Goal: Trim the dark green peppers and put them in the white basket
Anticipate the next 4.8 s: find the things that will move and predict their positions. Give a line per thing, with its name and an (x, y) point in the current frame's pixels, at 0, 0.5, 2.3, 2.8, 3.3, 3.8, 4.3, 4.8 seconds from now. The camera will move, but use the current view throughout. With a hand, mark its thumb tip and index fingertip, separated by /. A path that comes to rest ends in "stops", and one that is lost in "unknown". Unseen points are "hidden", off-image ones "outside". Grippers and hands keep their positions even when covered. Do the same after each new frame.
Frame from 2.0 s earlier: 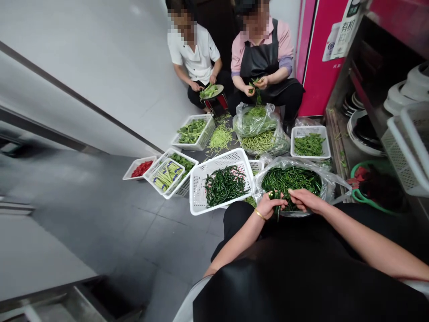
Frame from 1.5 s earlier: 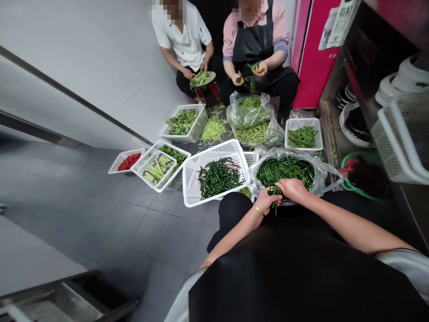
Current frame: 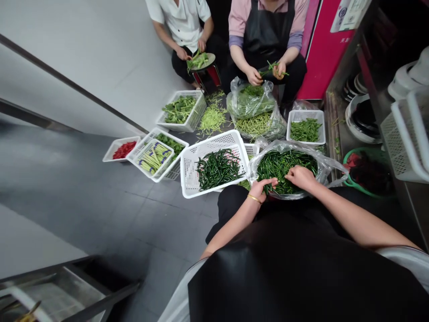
bunch of dark green peppers: (268, 188) (270, 190) (269, 180) (261, 182) (264, 184) (261, 184) stops
left hand: (274, 180)/(274, 180) (277, 191)/(277, 189) (277, 184)/(273, 175) (267, 180)/(267, 174) (269, 182)/(269, 176) (267, 184)/(268, 178) stops
right hand: (285, 177)/(288, 180) (275, 181)/(283, 189) unknown

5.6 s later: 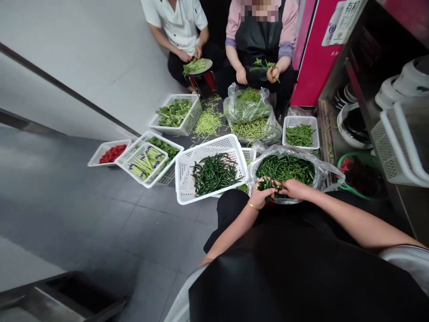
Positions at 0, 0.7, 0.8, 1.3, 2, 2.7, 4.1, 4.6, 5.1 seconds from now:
clear plastic bag of dark green peppers: (287, 174) (287, 174) (287, 174) (287, 174) (287, 174) (287, 174) (292, 152) (286, 167) (297, 162)
bunch of dark green peppers: (267, 186) (268, 191) (268, 191) (269, 190) (273, 183) (219, 171) hidden hidden hidden
left hand: (276, 189)/(271, 182) (272, 188)/(273, 182) (273, 188)/(273, 181) (279, 196)/(275, 188) (281, 192)/(278, 176) (228, 160)/(217, 150) (262, 153)/(261, 156) (264, 170)/(260, 175) (263, 161)/(257, 166)
right hand: (280, 192)/(285, 193) (282, 189)/(275, 187) (282, 194)/(274, 192) (273, 190)/(281, 193) (276, 184)/(282, 189) (292, 168)/(291, 167) (335, 108)/(335, 120) (321, 150)/(316, 160) unknown

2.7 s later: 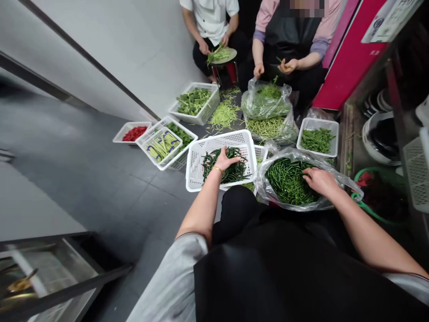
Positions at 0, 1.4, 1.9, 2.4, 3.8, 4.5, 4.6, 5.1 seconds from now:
clear plastic bag of dark green peppers: (295, 181) (310, 160) (301, 175) (313, 171) (310, 180) (305, 180) (300, 177) (306, 177)
left hand: (240, 157)/(231, 146) (277, 156)/(275, 158) (276, 173)/(270, 177) (276, 164)/(269, 167) (293, 215)/(293, 211) (281, 165)/(280, 158) (276, 157)/(274, 154) (305, 184)/(301, 185)
right hand: (305, 176)/(303, 174) (369, 119)/(366, 132) (344, 163)/(335, 172) unknown

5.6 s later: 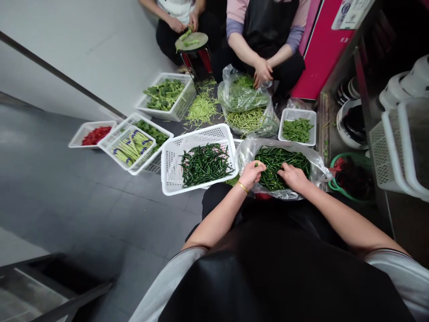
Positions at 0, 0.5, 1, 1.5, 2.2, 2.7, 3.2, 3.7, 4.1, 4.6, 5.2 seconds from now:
bunch of dark green peppers: (258, 166) (270, 168) (252, 161) (254, 171) (267, 174) (260, 173) (267, 174) (258, 178) (268, 173) (255, 180) (257, 182)
left hand: (267, 165)/(262, 168) (276, 161)/(277, 165) (258, 156)/(258, 160) (258, 164)/(258, 166) (279, 167)/(274, 172) (271, 164)/(262, 170) (267, 163)/(265, 172) (267, 169)/(266, 168) (278, 173)/(274, 173) (265, 173)/(261, 173) (263, 172)/(262, 176)
right hand: (286, 174)/(282, 174) (283, 169)/(283, 171) (275, 163)/(276, 159) (267, 164)/(271, 160) (280, 178)/(279, 181) (285, 170)/(284, 170) (271, 183)/(277, 191) (281, 153)/(283, 157) (280, 160)/(280, 169) (283, 173)/(285, 174) (270, 181)/(273, 183)

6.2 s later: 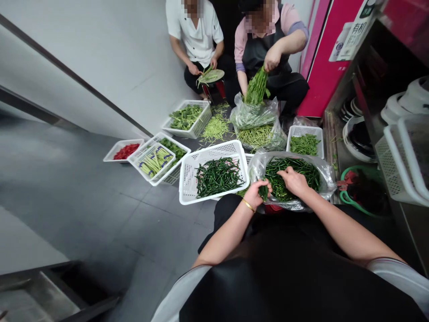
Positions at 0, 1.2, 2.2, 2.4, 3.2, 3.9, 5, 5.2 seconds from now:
left hand: (272, 183)/(269, 184) (281, 181)/(275, 182) (272, 185)/(268, 187) (274, 186)/(269, 185) (272, 182)/(267, 183) (275, 180)/(272, 183) (271, 184)/(269, 186) (268, 184)/(267, 183)
right hand: (282, 178)/(279, 176) (285, 178)/(285, 182) (282, 175)/(284, 176) (281, 180)/(282, 177) (294, 181)/(292, 179) (279, 193)/(281, 197) (276, 186)/(275, 188) (278, 173)/(276, 171)

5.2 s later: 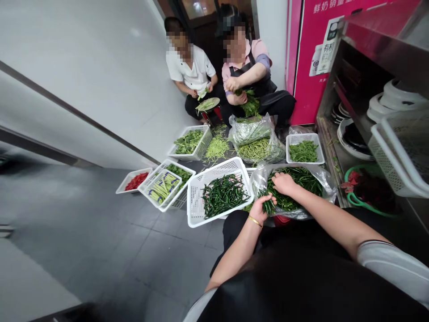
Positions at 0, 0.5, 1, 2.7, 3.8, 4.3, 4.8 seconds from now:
single dark green pepper: hidden hidden hidden hidden (282, 195) (275, 183) (285, 190)
left hand: (271, 196)/(270, 195) (281, 200)/(278, 198) (281, 206)/(282, 199) unknown
right hand: (279, 183)/(278, 182) (281, 198)/(282, 206) (288, 183)/(290, 179) (289, 182)/(288, 178) (286, 206)/(288, 213) (299, 175)/(298, 176) (287, 185)/(290, 189)

